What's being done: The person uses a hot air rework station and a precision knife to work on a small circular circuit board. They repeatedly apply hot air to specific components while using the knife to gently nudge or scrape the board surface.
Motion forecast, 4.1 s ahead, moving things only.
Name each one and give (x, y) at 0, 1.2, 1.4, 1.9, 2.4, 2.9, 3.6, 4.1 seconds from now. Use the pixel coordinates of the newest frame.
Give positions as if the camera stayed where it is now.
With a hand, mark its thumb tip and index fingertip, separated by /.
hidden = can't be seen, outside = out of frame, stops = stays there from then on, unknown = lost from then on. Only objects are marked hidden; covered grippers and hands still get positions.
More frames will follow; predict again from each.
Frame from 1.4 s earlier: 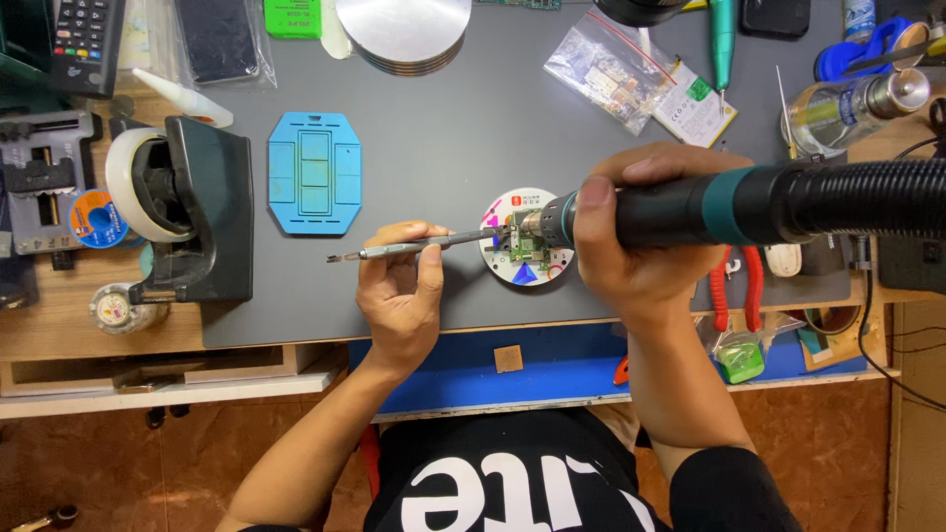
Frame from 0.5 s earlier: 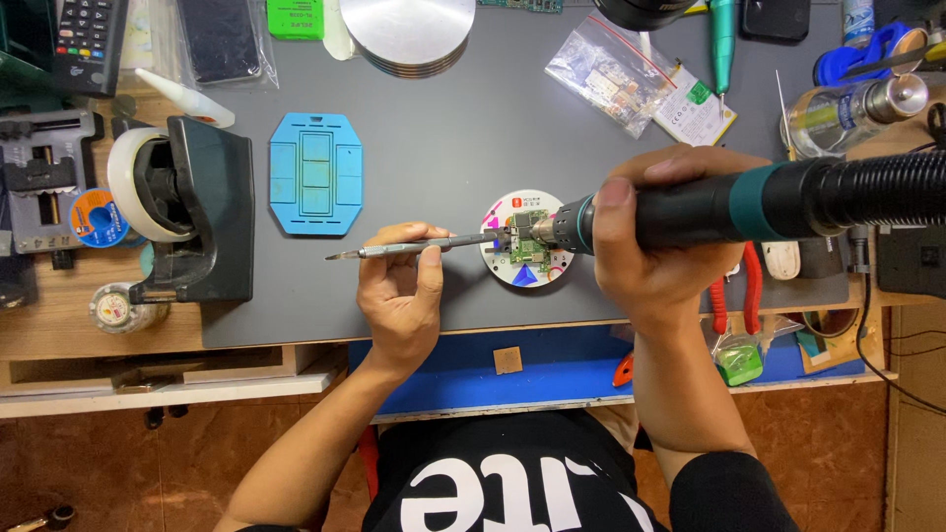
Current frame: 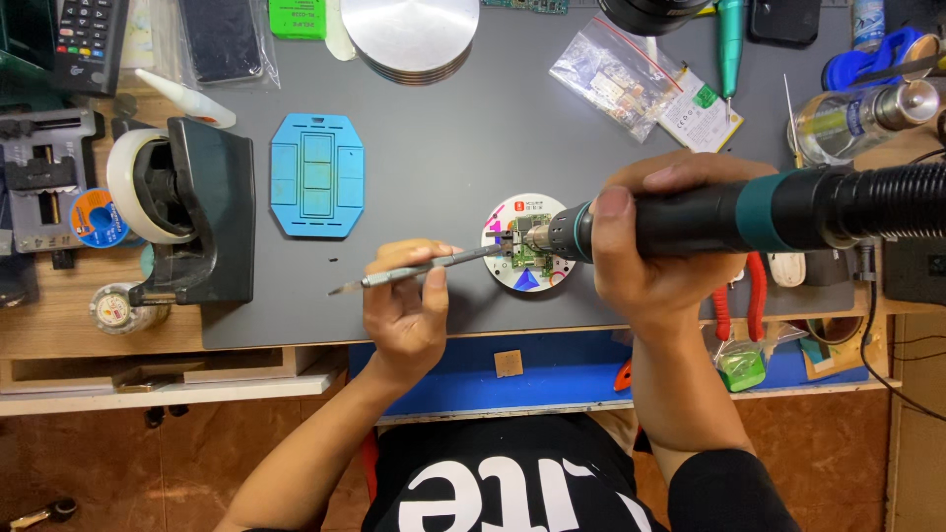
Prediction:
left hand: (434, 272)/(424, 260) (424, 262)/(417, 247) (425, 260)/(415, 246) (425, 258)/(417, 243) stops
right hand: (619, 179)/(671, 177) (605, 173)/(663, 165) (607, 172)/(664, 167) (617, 182)/(683, 178) (621, 178)/(684, 174) (630, 178)/(691, 175) (618, 187)/(681, 180) (617, 185)/(680, 181)

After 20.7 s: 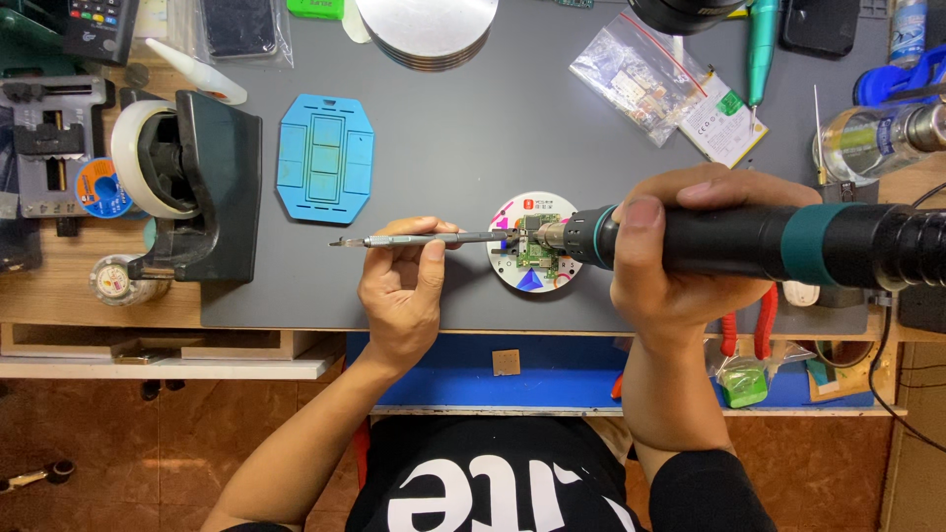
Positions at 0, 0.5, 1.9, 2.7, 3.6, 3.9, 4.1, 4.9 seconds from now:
silver precision knife: (424, 239) (421, 240) (490, 329) (489, 329) (413, 251) (405, 246) (407, 244) (419, 245)
left hand: (437, 245)/(432, 225) (433, 248)/(428, 226) (503, 320)/(500, 318) (506, 319)/(500, 317) (426, 258)/(415, 235) (428, 253)/(403, 224) (429, 250)/(404, 223) (435, 253)/(425, 225)

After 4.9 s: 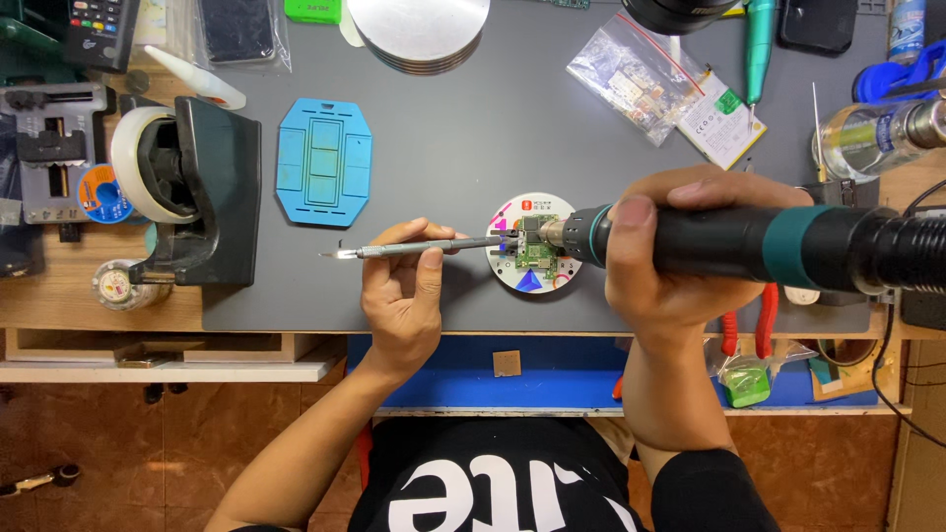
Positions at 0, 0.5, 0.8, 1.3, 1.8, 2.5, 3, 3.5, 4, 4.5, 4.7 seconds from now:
black and teal hot air gun: (717, 244) (719, 239) (696, 233) (699, 227) (676, 228) (673, 226) (663, 225) (673, 225) (680, 224) stops
left hand: (433, 255)/(422, 227) (433, 254)/(408, 210) (435, 255)/(417, 229) (438, 253)/(438, 234) (439, 255)/(438, 236) (443, 257)/(438, 232) (444, 257)/(439, 232) stops
right hand: (643, 188)/(705, 192) (644, 185)/(701, 189) (625, 180)/(683, 183) (628, 172)/(689, 185) (606, 179)/(665, 185) (610, 171)/(668, 175) (593, 172)/(647, 181) (608, 173)/(666, 178) (617, 171)/(674, 176) (615, 172)/(676, 177) (619, 173)/(682, 178)

